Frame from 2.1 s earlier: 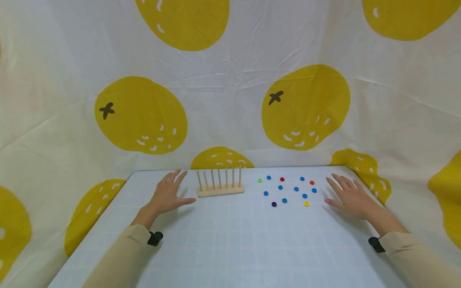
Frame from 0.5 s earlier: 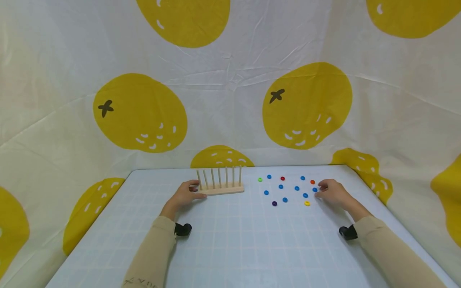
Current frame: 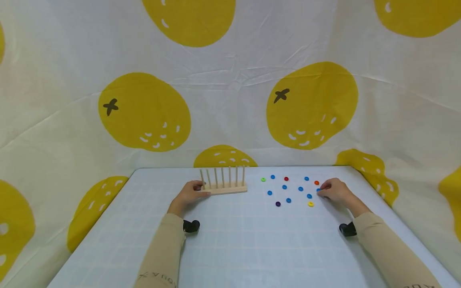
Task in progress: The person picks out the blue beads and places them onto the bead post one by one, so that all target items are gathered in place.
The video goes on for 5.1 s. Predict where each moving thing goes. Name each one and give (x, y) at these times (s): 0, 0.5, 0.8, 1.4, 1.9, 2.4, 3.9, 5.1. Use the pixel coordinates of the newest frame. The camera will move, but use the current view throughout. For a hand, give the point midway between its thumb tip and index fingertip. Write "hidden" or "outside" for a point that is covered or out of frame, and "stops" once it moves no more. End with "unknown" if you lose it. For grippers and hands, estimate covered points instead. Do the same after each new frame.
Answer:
blue bead: (318, 190) (318, 189) (318, 187) (309, 182) (292, 180) (273, 177) (226, 177) (206, 169)
right hand: (322, 193) (321, 194) (320, 192) (308, 186) (292, 183) (273, 181) (223, 181) (203, 171)

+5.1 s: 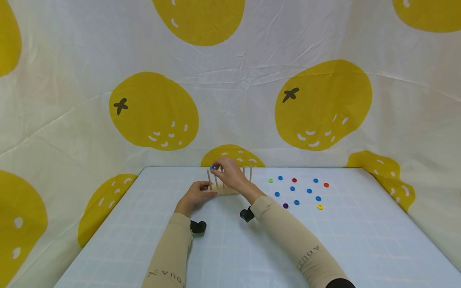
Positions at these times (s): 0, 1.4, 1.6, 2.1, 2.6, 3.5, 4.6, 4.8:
blue bead: (212, 169) (208, 171) (208, 172) (209, 172) (211, 189) stops
right hand: (209, 171) (206, 175) (207, 176) (206, 176) (211, 173) (235, 173) (285, 179) (294, 180)

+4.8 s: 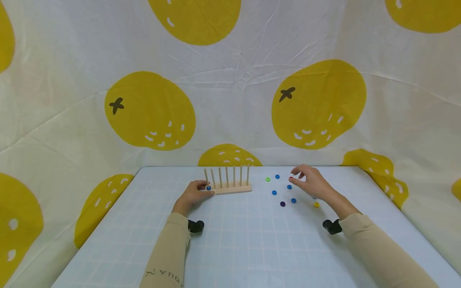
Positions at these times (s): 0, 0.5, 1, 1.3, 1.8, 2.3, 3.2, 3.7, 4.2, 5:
blue bead: (312, 179) (312, 179) (312, 179) (312, 179) (311, 178) (310, 175) (298, 170) (284, 170) (271, 173) (247, 177)
right hand: (291, 179) (308, 178) (315, 179) (314, 181) (312, 182) (310, 178) (297, 172) (284, 173) (270, 176) (245, 180)

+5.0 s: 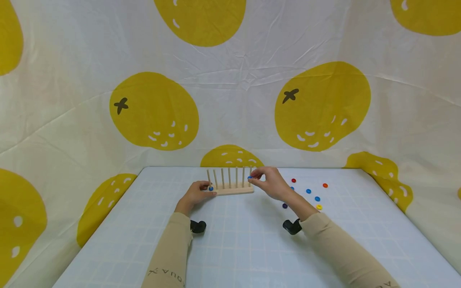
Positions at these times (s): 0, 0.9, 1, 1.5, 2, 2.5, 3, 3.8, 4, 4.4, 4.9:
blue bead: (250, 178) (221, 177) (220, 176) (212, 170) (208, 168) (208, 170) (208, 172) (208, 173) (211, 187) stops
right hand: (248, 181) (219, 180) (217, 179) (209, 173) (206, 170) (205, 171) (206, 174) (206, 175) (207, 174) (211, 172) (220, 171)

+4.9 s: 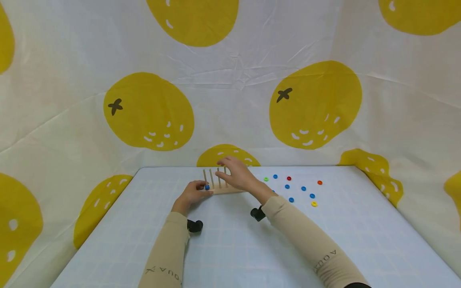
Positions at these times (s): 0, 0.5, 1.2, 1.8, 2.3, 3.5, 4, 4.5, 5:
blue bead: (312, 196) (312, 196) (312, 196) (312, 196) (312, 196) (311, 196) (305, 192) (289, 188) (273, 185)
right hand: (215, 171) (231, 173) (259, 175) (290, 180) (308, 189) (313, 199) (306, 195) (289, 191) (272, 188)

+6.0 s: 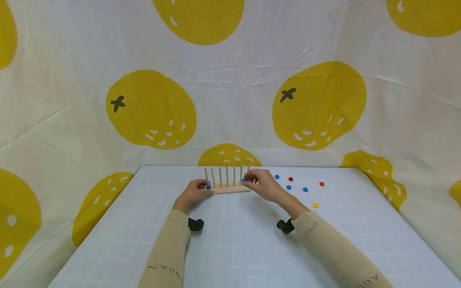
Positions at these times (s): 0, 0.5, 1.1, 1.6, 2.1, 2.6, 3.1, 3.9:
blue bead: (244, 181) (228, 180) (214, 172) (209, 167) (206, 168) (206, 171) (208, 184) (208, 184)
right hand: (242, 184) (225, 182) (211, 175) (205, 169) (203, 170) (204, 173) (206, 172) (226, 169)

